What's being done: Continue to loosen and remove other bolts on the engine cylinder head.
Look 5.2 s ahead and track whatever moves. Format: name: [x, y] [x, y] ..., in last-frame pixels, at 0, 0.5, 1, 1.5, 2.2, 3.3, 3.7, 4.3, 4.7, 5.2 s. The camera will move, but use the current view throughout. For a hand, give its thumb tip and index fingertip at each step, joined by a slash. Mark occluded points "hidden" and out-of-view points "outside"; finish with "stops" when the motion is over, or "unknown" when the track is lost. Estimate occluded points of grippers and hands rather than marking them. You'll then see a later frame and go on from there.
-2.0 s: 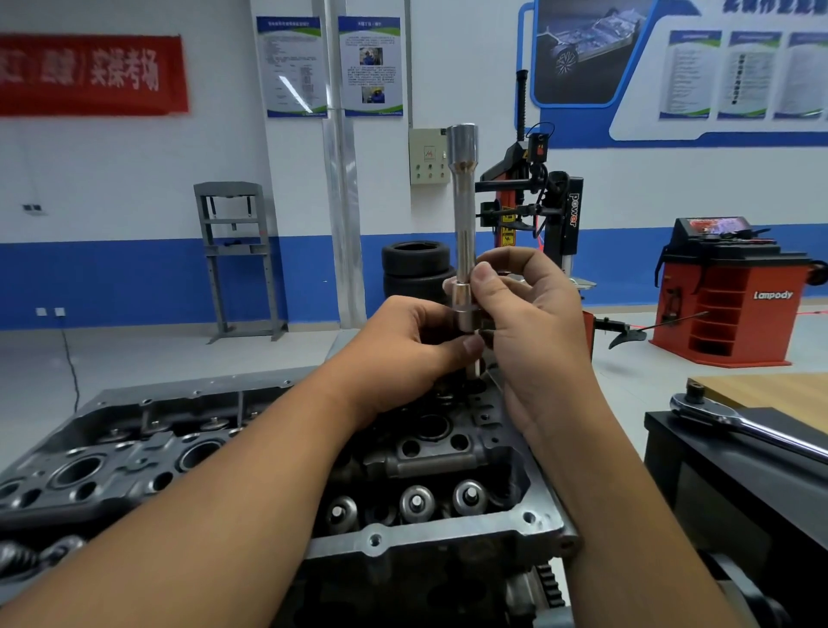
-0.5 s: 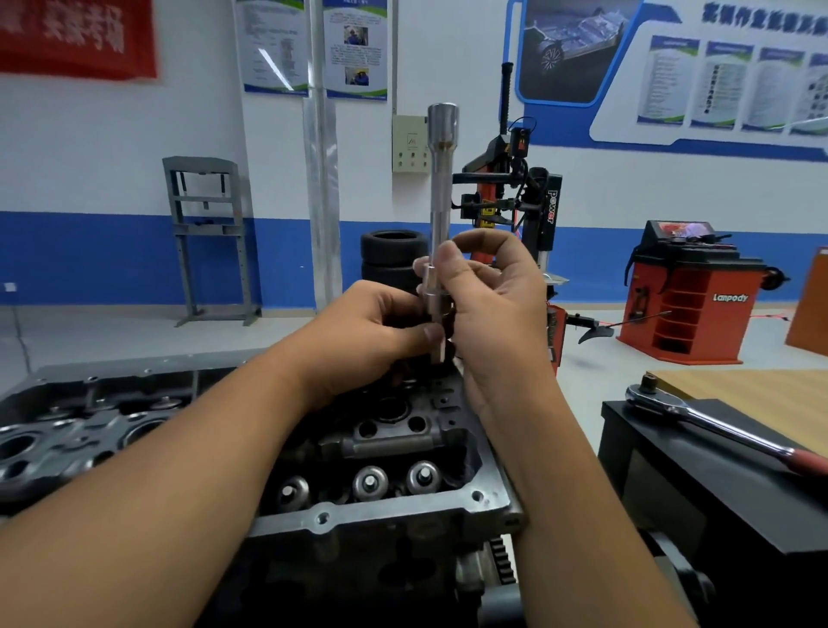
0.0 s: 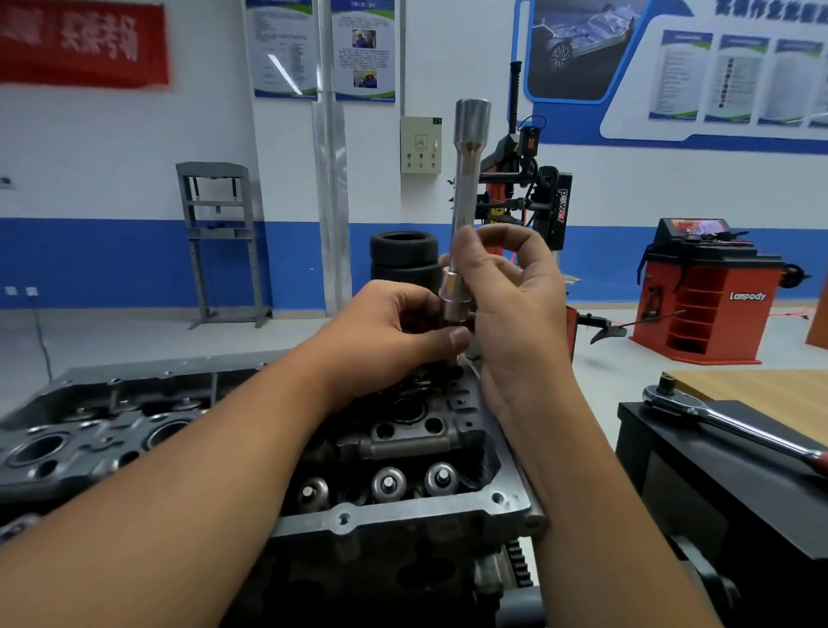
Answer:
chrome extension bar with bit socket: [463, 220] [452, 224] [447, 226] [444, 226] [433, 227] [445, 226] [441, 228] [446, 226] [449, 225] [454, 226]
right hand: [452, 237]/[471, 245] [437, 254]/[467, 250] [455, 252]/[462, 247] [428, 263]/[461, 245] [431, 267]/[455, 251] [442, 253]/[461, 252] [450, 254]/[446, 262] [422, 257]/[434, 273] [429, 266]/[457, 254] [447, 258]/[459, 246]

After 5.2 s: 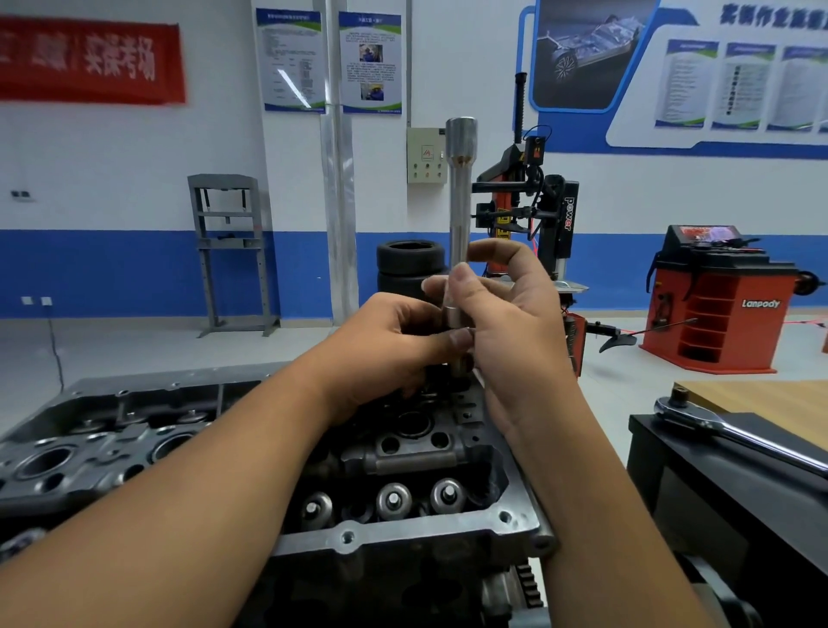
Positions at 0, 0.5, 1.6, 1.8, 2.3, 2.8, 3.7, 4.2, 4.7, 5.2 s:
chrome extension bar with bit socket: [459, 237] [455, 236] [452, 237] [460, 237] [462, 236] [459, 237] [467, 236] [438, 236] [458, 238] [442, 236]
left hand: [463, 340]/[465, 345] [459, 343]/[464, 345] [468, 341]/[467, 346] [471, 351]/[465, 344] [460, 342]/[466, 343] [459, 347]/[465, 342] [472, 350]/[464, 345] stops
right hand: [452, 269]/[464, 257] [461, 263]/[471, 256] [458, 268]/[469, 262] [436, 271]/[467, 261] [452, 267]/[469, 258] [450, 264]/[470, 259] [446, 265]/[473, 263] [456, 265]/[468, 266] [437, 267]/[468, 265] [435, 271]/[465, 261]

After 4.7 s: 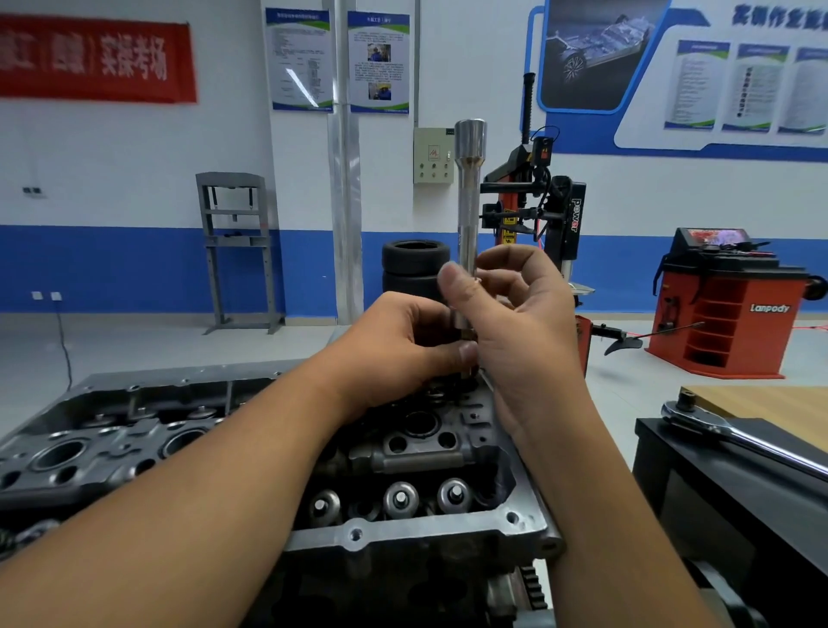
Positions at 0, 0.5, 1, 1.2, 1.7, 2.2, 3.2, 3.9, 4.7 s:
chrome extension bar with bit socket: [467, 240] [451, 237] [467, 236] [463, 237] [462, 236] [461, 238] [463, 237] stops
left hand: [471, 353]/[473, 344] [477, 356]/[467, 345] [475, 351]/[472, 345] [466, 345]/[473, 345] [465, 344]/[476, 346] [470, 352]/[476, 343] [476, 357]/[470, 345] [468, 356]/[473, 342] [467, 370]/[474, 345]
right hand: [446, 268]/[477, 266] [444, 272]/[474, 262] [442, 275]/[478, 266] [462, 270]/[476, 262] [467, 268]/[477, 265] [459, 270]/[476, 263] [453, 267]/[473, 264] [464, 269]/[475, 266] [464, 269]/[477, 260]

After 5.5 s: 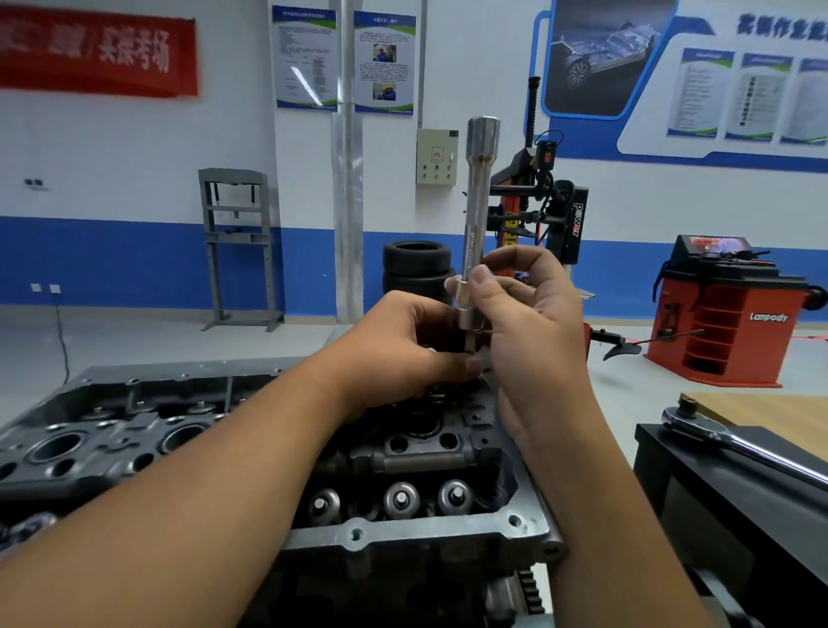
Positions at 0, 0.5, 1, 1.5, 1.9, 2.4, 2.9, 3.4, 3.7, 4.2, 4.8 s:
left hand: [475, 368]/[481, 347] [477, 362]/[480, 347] [478, 356]/[481, 346] [473, 351]/[479, 344] [471, 346]/[479, 346] [475, 350]/[476, 345] [478, 358]/[473, 343] [479, 355]/[469, 352] [475, 355]/[477, 344] [482, 359]/[471, 348] [485, 356]/[484, 348]
right hand: [468, 270]/[483, 267] [460, 272]/[481, 266] [461, 271]/[475, 268] [464, 269]/[478, 268] [463, 270]/[478, 266] [454, 271]/[479, 267] [450, 274]/[471, 269] [461, 269]/[488, 268] [454, 267]/[477, 266] [450, 274]/[482, 267] [464, 267]/[480, 266]

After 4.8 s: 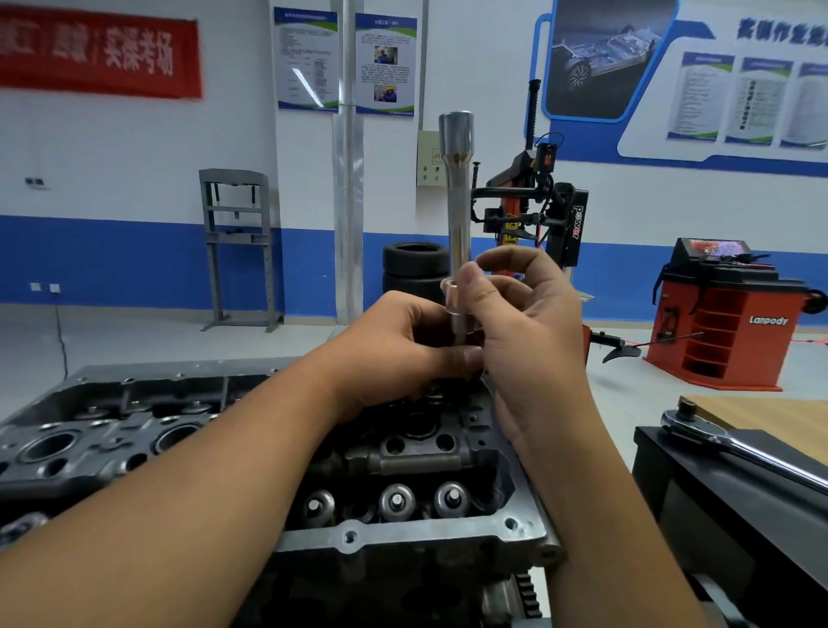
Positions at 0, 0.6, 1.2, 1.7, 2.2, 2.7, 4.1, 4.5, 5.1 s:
chrome extension bar with bit socket: [459, 234] [475, 236] [446, 236] [456, 238] [447, 237] [475, 236] stops
left hand: [483, 357]/[482, 349] [476, 370]/[477, 358] [481, 384]/[474, 368] [483, 374]/[484, 366] [486, 363]/[487, 361] [482, 365]/[478, 369] [484, 359]/[482, 360] [480, 364]/[481, 360] [479, 365]/[474, 361]
right hand: [462, 267]/[478, 266] [465, 262]/[463, 271] [442, 270]/[469, 271] [462, 272]/[472, 275] [461, 268]/[476, 274] [451, 274]/[479, 265] [458, 272]/[480, 268] stops

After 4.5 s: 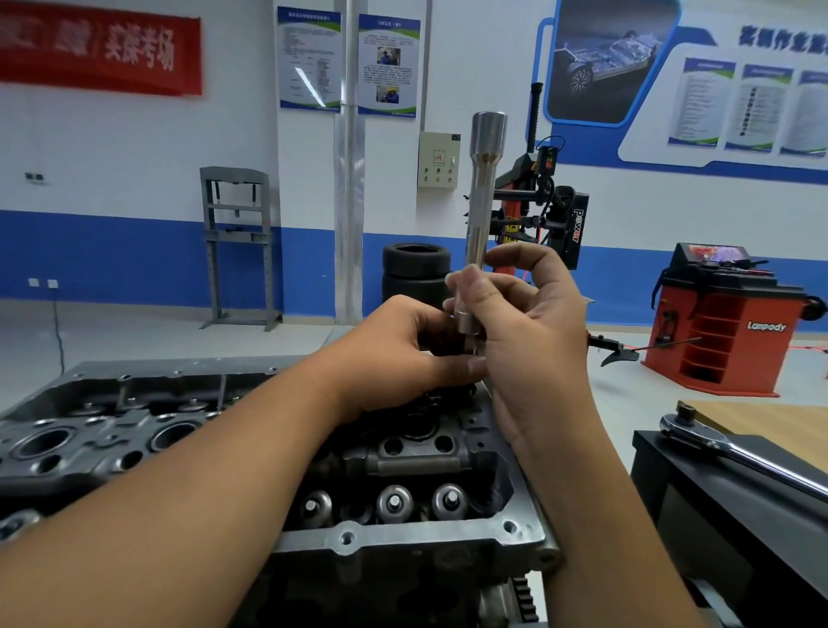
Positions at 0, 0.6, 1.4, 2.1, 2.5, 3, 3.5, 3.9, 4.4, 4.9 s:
left hand: [479, 365]/[481, 361] [479, 365]/[473, 362] [479, 361]/[478, 354] [472, 357]/[479, 351] [474, 350]/[478, 345] [467, 355]/[475, 348] [473, 352]/[477, 348] [469, 347]/[475, 348] [475, 357]/[472, 349] [476, 355]/[475, 358]
right hand: [460, 271]/[485, 263] [458, 269]/[488, 263] [456, 265]/[462, 275] [476, 256]/[462, 278] [464, 260]/[456, 276] [459, 256]/[448, 281] [452, 263]/[464, 271] [463, 260]/[461, 268] [462, 258]/[465, 271] [453, 269]/[463, 273]

